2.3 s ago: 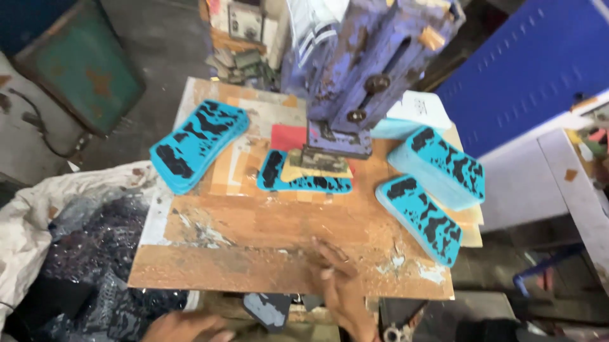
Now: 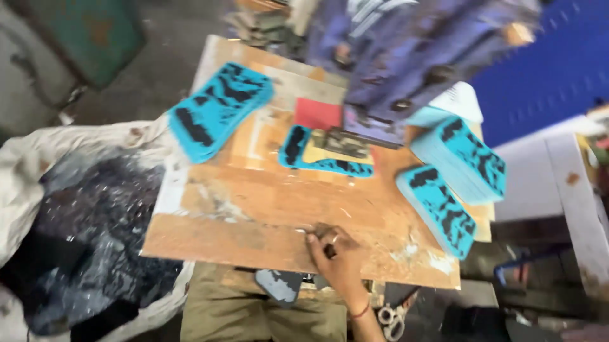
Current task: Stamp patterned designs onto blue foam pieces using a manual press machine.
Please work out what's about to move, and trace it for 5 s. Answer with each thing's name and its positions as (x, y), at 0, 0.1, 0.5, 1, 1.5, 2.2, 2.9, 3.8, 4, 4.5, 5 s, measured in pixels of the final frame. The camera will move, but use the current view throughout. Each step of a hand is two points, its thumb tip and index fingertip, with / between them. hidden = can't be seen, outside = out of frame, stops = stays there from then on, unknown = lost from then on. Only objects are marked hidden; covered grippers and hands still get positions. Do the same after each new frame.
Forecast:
blue foam piece with black pattern: (325, 158) (325, 158) (325, 158) (325, 158) (325, 158) (339, 176) (247, 227) (244, 238) (232, 127) stops
blue foam piece with black pattern: (439, 209) (439, 209) (439, 209) (440, 222) (351, 244) (345, 233) (333, 174) stops
blue foam piece with black pattern: hidden hidden hidden hidden (437, 236) (437, 236) (437, 236) (437, 236) (437, 236) (427, 230) (344, 236)
right hand: (311, 236)/(321, 247) (318, 244)/(327, 257) (313, 248)/(323, 262) (423, 239)/(444, 221) (333, 264)/(342, 250) (311, 259)/(323, 237) (279, 204)/(299, 170) (306, 267)/(318, 237) (307, 269)/(316, 240) (409, 238)/(428, 219) (320, 254)/(330, 233)

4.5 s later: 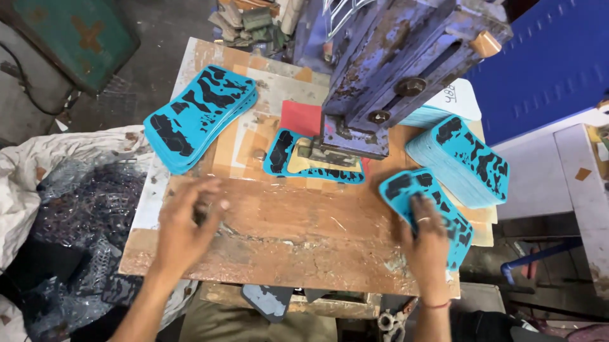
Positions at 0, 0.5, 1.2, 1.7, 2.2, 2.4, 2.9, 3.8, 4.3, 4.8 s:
blue foam piece with black pattern: (314, 163) (314, 163) (200, 222) (214, 228) (218, 223) (218, 226) (190, 105) (198, 112) stops
blue foam piece with black pattern: (422, 211) (331, 224) (321, 201) (307, 167) (308, 165) (308, 165) (308, 165) (318, 153) (221, 211) (220, 228)
blue foam piece with black pattern: (442, 213) (442, 213) (442, 213) (442, 213) (442, 213) (442, 213) (403, 215) (339, 223) (336, 223) (312, 164)
left hand: (219, 199)/(212, 179) (252, 181)/(237, 152) (164, 229)/(161, 219) (189, 230)/(190, 233) (189, 226)/(183, 236) (189, 229)/(182, 236) (167, 114)/(156, 106) (279, 151)/(266, 141) (184, 216)/(179, 204) (193, 225)/(190, 230)
right hand: (403, 220)/(422, 198) (309, 245)/(318, 222) (277, 256)/(292, 211) (264, 209)/(277, 174) (293, 257)/(301, 226) (298, 258)/(306, 229) (392, 234)/(400, 209) (347, 233)/(368, 209) (282, 279)/(303, 233) (256, 202)/(274, 167)

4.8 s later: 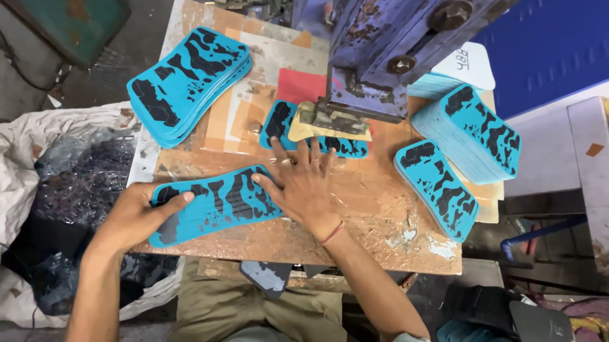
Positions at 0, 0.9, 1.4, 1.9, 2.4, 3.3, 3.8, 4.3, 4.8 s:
blue foam piece with black pattern: (217, 204) (217, 199) (187, 77) (187, 77) (187, 77) (187, 77) (187, 77) hidden hidden
blue foam piece with black pattern: (314, 138) (317, 137) (317, 137) (317, 137) (322, 132) (219, 198) (218, 192) (171, 95) (187, 77)
blue foam piece with black pattern: (438, 188) (438, 188) (441, 186) (326, 202) (325, 199) (314, 138) stops
blue foam piece with black pattern: hidden hidden hidden (439, 190) (439, 190) (439, 190) (439, 190) (434, 190) (401, 221)
left hand: (189, 201)/(186, 206) (185, 195)/(184, 193) (144, 97)/(106, 66) (231, 182)/(223, 150) (284, 122)/(268, 125) (188, 200)/(190, 200) (187, 196)/(188, 198) (145, 116)/(143, 111) (196, 166)/(189, 141)
right hand: (255, 178)/(273, 140) (297, 237)/(306, 208) (399, 200)/(440, 179) (305, 228)/(322, 194) (301, 221)/(314, 195) (264, 182)/(277, 144) (293, 233)/(303, 202) (396, 197)/(432, 175) (394, 216)/(425, 182)

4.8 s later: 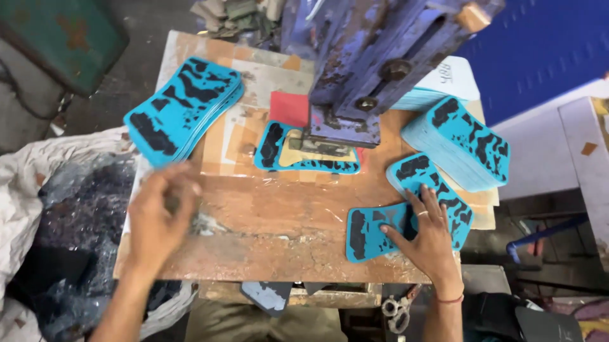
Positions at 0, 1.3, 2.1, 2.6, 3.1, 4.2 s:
blue foam piece with black pattern: (307, 156) (203, 235) (211, 230) (175, 126) (178, 110) (178, 110)
blue foam piece with black pattern: (392, 229) (304, 154) (304, 156) (304, 156) (304, 156) (226, 195)
blue foam piece with black pattern: (433, 193) (433, 193) (433, 193) (433, 193) (392, 214) (319, 222)
left hand: (190, 188)/(183, 165) (175, 231)/(176, 223) (181, 229)/(183, 224) (147, 137)/(145, 128) (177, 182)/(172, 170) (191, 208)/(183, 200)
right hand: (385, 224)/(411, 189) (263, 205)/(276, 164) (289, 252)/(300, 219) (300, 252)/(310, 221) (385, 229)/(388, 204) (275, 278)/(293, 231)

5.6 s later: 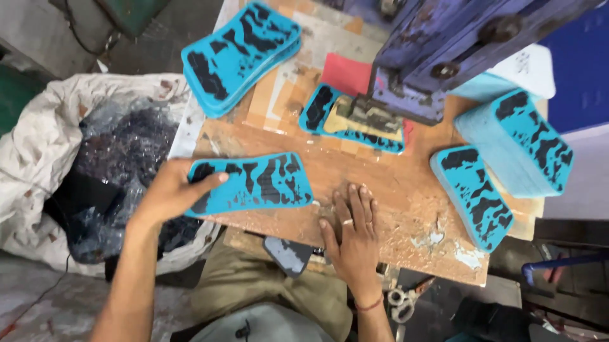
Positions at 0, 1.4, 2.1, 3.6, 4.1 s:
blue foam piece with black pattern: (248, 183) (234, 55) (234, 55) hidden hidden
blue foam piece with black pattern: (350, 127) (357, 123) (241, 192) (229, 76) (236, 47)
blue foam piece with black pattern: (473, 197) (359, 189) (353, 123) (348, 133) (348, 133)
blue foam piece with black pattern: hidden (476, 195) (476, 195) (466, 195) (372, 201)
left hand: (223, 179)/(220, 180) (321, 106)/(305, 100) (211, 183)/(211, 179) (198, 82)/(196, 75) (229, 111)/(206, 76)
right hand: (326, 222)/(339, 194) (334, 209)/(349, 186) (301, 164)/(320, 126) (442, 202)/(474, 183) (343, 218)/(359, 197)

